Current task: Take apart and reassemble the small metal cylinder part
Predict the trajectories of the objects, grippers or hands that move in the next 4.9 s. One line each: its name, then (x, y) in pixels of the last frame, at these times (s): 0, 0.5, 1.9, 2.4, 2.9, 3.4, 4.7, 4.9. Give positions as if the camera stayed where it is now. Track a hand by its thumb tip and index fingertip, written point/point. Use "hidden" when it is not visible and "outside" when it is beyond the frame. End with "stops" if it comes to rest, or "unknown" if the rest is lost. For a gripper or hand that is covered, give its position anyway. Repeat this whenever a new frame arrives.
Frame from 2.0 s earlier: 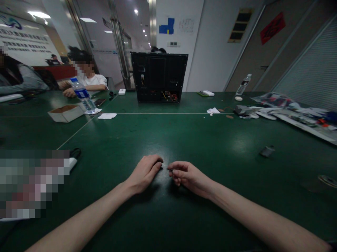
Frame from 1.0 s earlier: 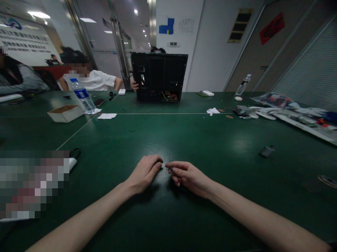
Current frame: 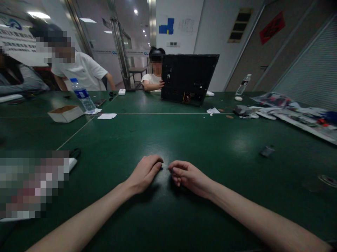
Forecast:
small grey metal cylinder: (267, 151) (267, 151) (267, 151) (267, 151) (267, 151) (267, 150) (171, 174) (172, 174)

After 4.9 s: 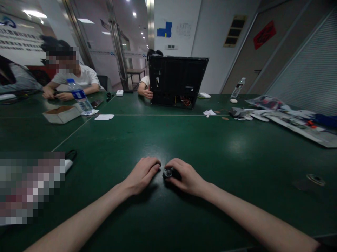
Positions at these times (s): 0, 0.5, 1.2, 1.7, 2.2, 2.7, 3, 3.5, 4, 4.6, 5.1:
left hand: (160, 166)/(162, 169) (167, 177)/(166, 170) (166, 182)/(165, 172) (163, 178)/(166, 170) (163, 177)/(167, 171) (163, 176)/(167, 171) (164, 176)/(167, 171) (164, 175)/(167, 170) (163, 173)/(166, 169) stops
right hand: (169, 180)/(165, 170) (173, 181)/(166, 169) (170, 183)/(163, 171) (172, 181)/(164, 169) (171, 179)/(166, 168) (171, 180)/(165, 169) (171, 181)/(165, 169) (172, 179)/(165, 169) (172, 178)/(165, 166) (173, 177)/(166, 162) (173, 176)/(167, 160)

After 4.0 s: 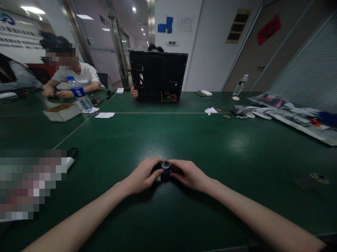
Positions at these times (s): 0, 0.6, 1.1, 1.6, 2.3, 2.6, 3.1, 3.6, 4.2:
right hand: (172, 176)/(165, 164) (173, 175)/(166, 160) (173, 175)/(167, 159) (172, 174)/(167, 159) (170, 175)/(170, 168) (171, 177)/(170, 167) (171, 176)/(166, 166) (170, 180)/(163, 161) (167, 183)/(163, 164)

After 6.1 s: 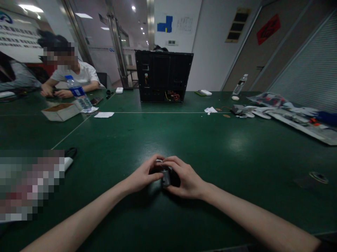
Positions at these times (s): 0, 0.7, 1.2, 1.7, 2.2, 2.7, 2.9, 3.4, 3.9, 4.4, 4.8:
small grey metal cylinder: (166, 177) (165, 177) (167, 178) (165, 171) (165, 171) (166, 171) (165, 170) (164, 171) (182, 152) (268, 152) (269, 152)
left hand: (166, 177)/(168, 162) (168, 177)/(169, 163) (166, 178)/(168, 163) (166, 175)/(165, 161) (164, 178)/(166, 168) (165, 176)/(166, 170) (165, 176)/(165, 169) (165, 177)/(163, 162) (165, 177)/(163, 161) (167, 179)/(165, 162) (167, 180)/(166, 164)
right hand: (168, 187)/(160, 165) (167, 188)/(161, 165) (168, 189)/(160, 166) (171, 183)/(160, 166) (170, 175)/(163, 170) (173, 169)/(170, 167) (174, 170)/(171, 168) (170, 176)/(166, 163) (184, 156)/(181, 148) (264, 150)/(270, 149) (260, 149)/(274, 143)

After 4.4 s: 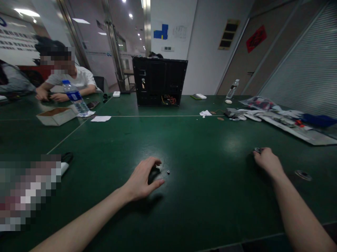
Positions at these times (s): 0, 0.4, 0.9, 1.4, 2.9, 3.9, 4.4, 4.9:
left hand: (164, 180)/(162, 165) (164, 181)/(163, 166) (162, 179)/(163, 170) (161, 176)/(163, 170) (160, 176)/(161, 172) stops
right hand: (254, 151)/(259, 150) (250, 150)/(263, 145) (178, 174)/(170, 166) (167, 168)/(165, 166) (167, 164)/(166, 164) (168, 167)/(168, 164) (167, 173)/(167, 167) (169, 167)/(167, 164)

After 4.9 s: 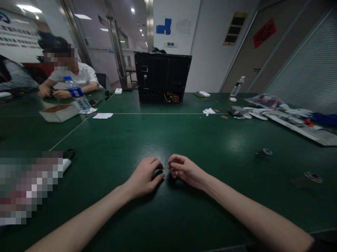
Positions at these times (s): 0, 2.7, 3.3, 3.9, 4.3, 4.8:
larger dark cylinder with silver top: (307, 180) hidden (167, 179) (167, 178) stops
left hand: (163, 175)/(163, 172) (163, 177)/(163, 173) (168, 191)/(165, 173) (169, 188)/(166, 173) (170, 186)/(165, 176) (169, 185)/(165, 175)

